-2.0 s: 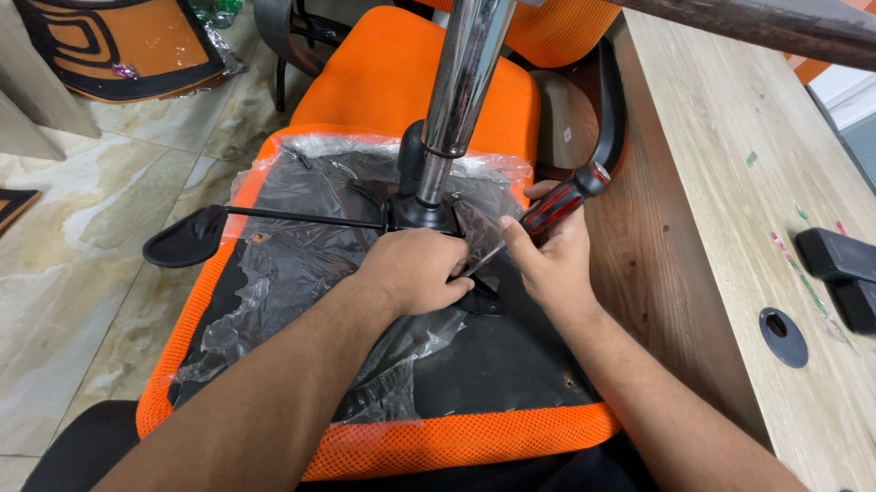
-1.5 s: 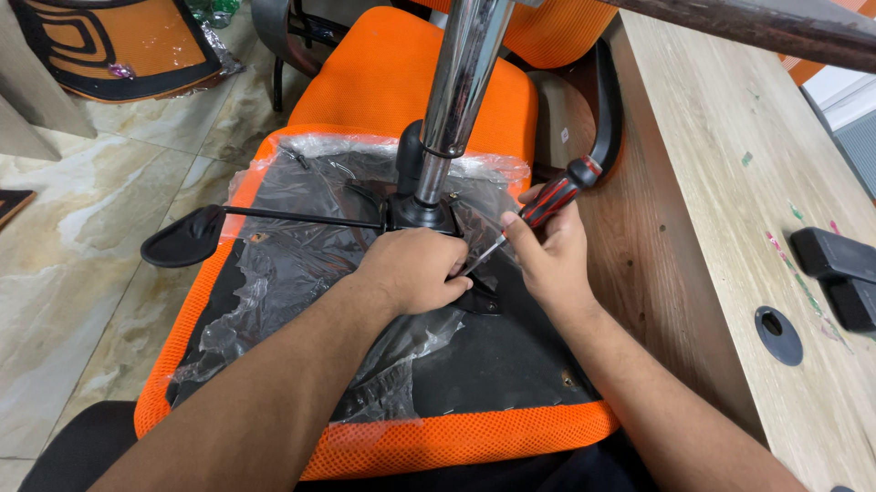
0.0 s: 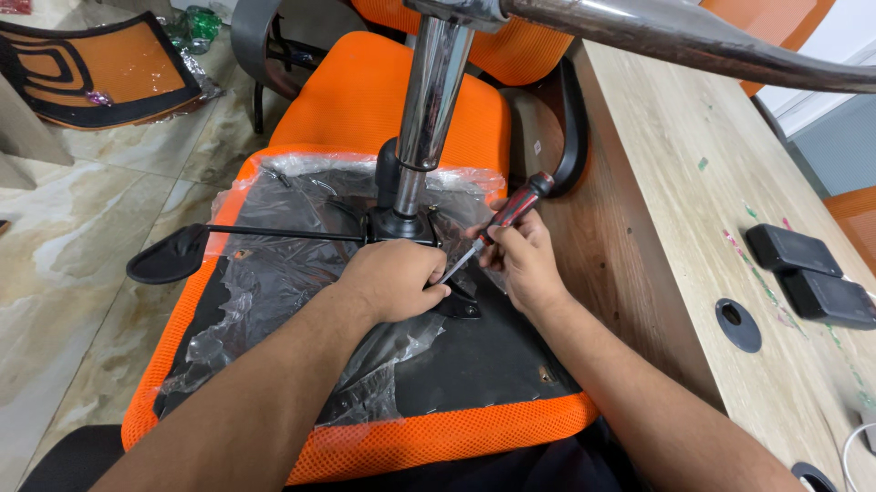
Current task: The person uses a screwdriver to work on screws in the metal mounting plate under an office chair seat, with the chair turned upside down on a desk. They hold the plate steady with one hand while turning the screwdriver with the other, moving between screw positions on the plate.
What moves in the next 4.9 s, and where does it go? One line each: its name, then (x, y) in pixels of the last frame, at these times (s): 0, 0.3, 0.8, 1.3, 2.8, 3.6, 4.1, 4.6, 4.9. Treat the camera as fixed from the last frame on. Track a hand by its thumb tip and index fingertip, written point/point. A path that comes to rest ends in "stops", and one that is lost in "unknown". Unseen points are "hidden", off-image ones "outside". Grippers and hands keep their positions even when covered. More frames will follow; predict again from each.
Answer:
red and black screwdriver: (504, 221) (503, 223) (504, 220) (509, 217) (514, 226) (518, 232) (507, 225) (509, 230) (514, 230)
right hand: (496, 228)/(498, 208) (483, 225)/(496, 220) (491, 219)/(498, 216) (495, 227)/(504, 213) (501, 230)/(504, 216) (488, 231)/(492, 228) stops

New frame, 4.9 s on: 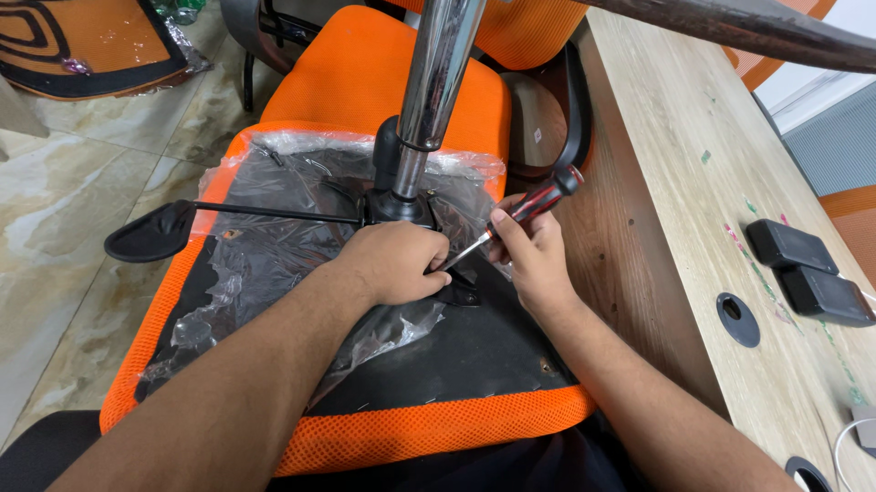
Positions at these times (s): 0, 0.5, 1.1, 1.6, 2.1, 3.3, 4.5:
left hand: (444, 283)/(429, 270) (442, 285)/(426, 270) (444, 289)/(424, 273) (448, 296)/(440, 285) (439, 295)/(435, 287) (447, 296)/(434, 281) (456, 310)/(459, 293)
right hand: (497, 212)/(495, 210) (494, 216)/(497, 212) (482, 228)/(492, 204) (503, 220)/(513, 196) (492, 220)/(508, 195) (503, 221)/(514, 193) (509, 217)/(515, 194)

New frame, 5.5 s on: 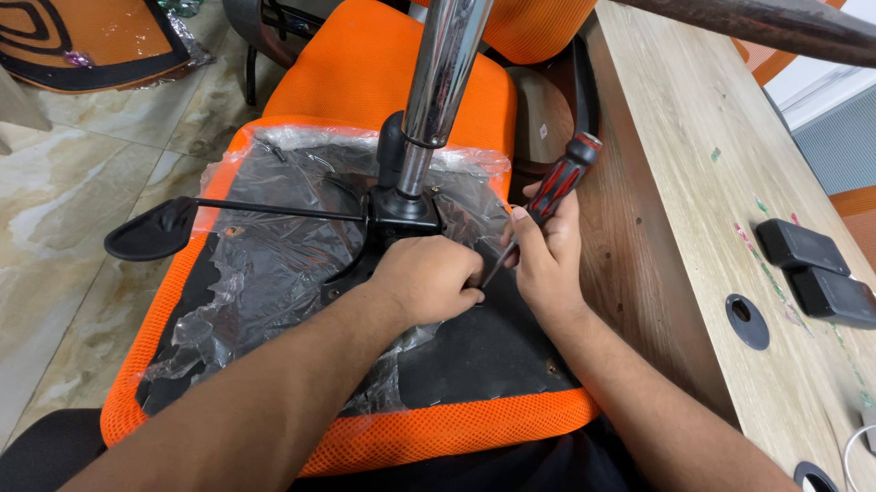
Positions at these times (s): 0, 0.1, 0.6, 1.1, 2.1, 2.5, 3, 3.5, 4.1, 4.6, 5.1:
right hand: (521, 210)/(530, 190) (517, 212)/(527, 194) (515, 226)/(522, 193) (525, 225)/(520, 193) (524, 223)/(520, 198) (512, 212)/(520, 206) (498, 218)/(513, 209) (506, 214)/(512, 211) (511, 213)/(515, 213) (502, 216)/(510, 214) (508, 211)/(513, 213)

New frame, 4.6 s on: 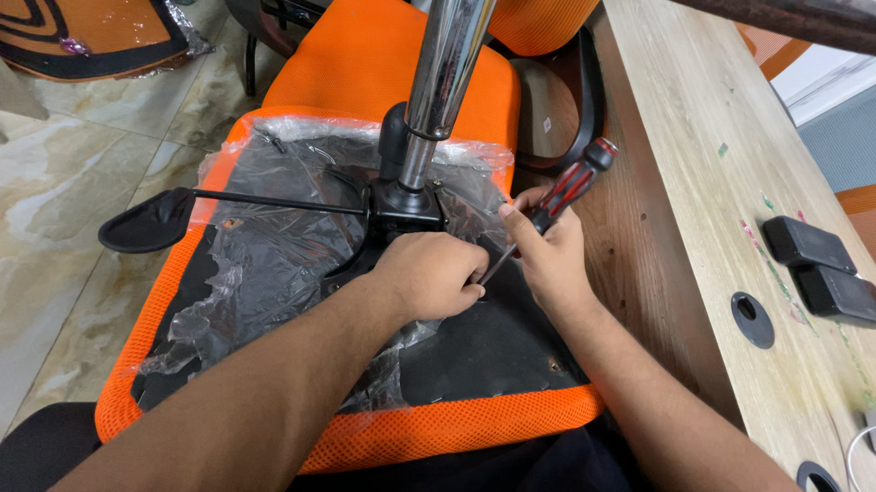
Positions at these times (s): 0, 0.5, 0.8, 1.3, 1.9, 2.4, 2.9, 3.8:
red and black screwdriver: (550, 208) (548, 205) (527, 199) (527, 202) (546, 209) (527, 201) (521, 202) (546, 202)
right hand: (505, 211)/(514, 209) (511, 205)/(516, 208) (516, 219)/(510, 209) (511, 226)/(510, 213) (503, 226)/(513, 216) (503, 228)/(511, 208) (503, 230)/(503, 211) (520, 213)/(517, 207)

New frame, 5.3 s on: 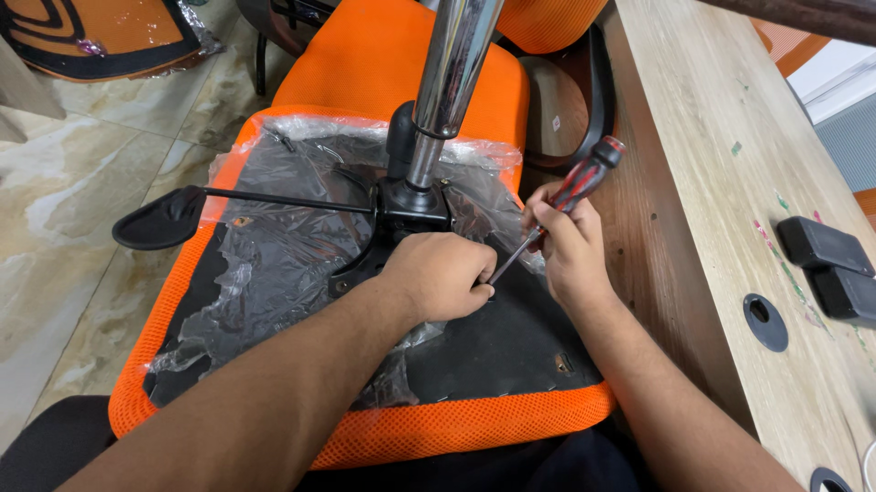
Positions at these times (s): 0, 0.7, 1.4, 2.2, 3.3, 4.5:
right hand: (540, 206)/(536, 200) (539, 218)/(529, 200) (525, 214)/(532, 202) (540, 215)/(532, 196) (541, 207)/(534, 193) (555, 210)/(556, 186)

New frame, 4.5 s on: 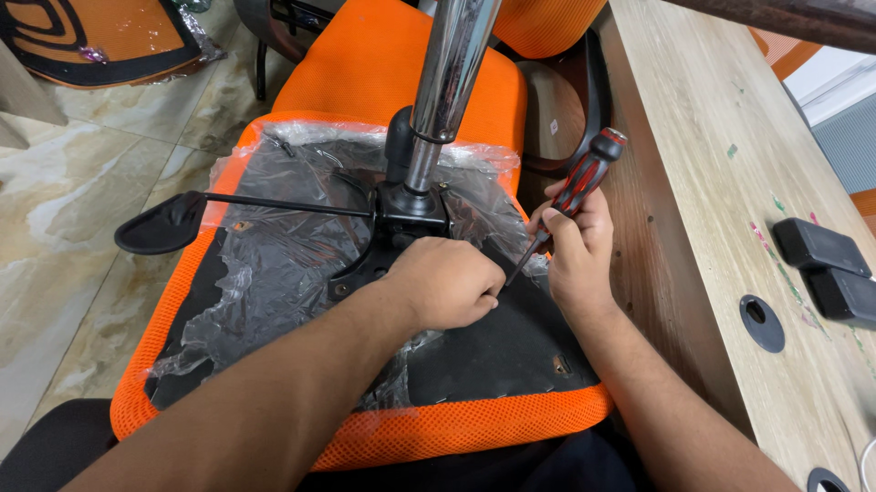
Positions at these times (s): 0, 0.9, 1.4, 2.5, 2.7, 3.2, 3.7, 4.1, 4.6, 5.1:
red and black screwdriver: (565, 204) (559, 203) (542, 204) (542, 203) (537, 203) (532, 204) (528, 205) (533, 203) (550, 207) (552, 209)
right hand: (552, 214)/(553, 190) (548, 212)/(551, 188) (524, 218)/(531, 193) (520, 212)/(521, 205) (526, 225)/(521, 204) (518, 230)/(519, 211) (516, 230)/(509, 215) (520, 220)/(514, 213) (515, 219)/(517, 218) (510, 216)/(521, 221)

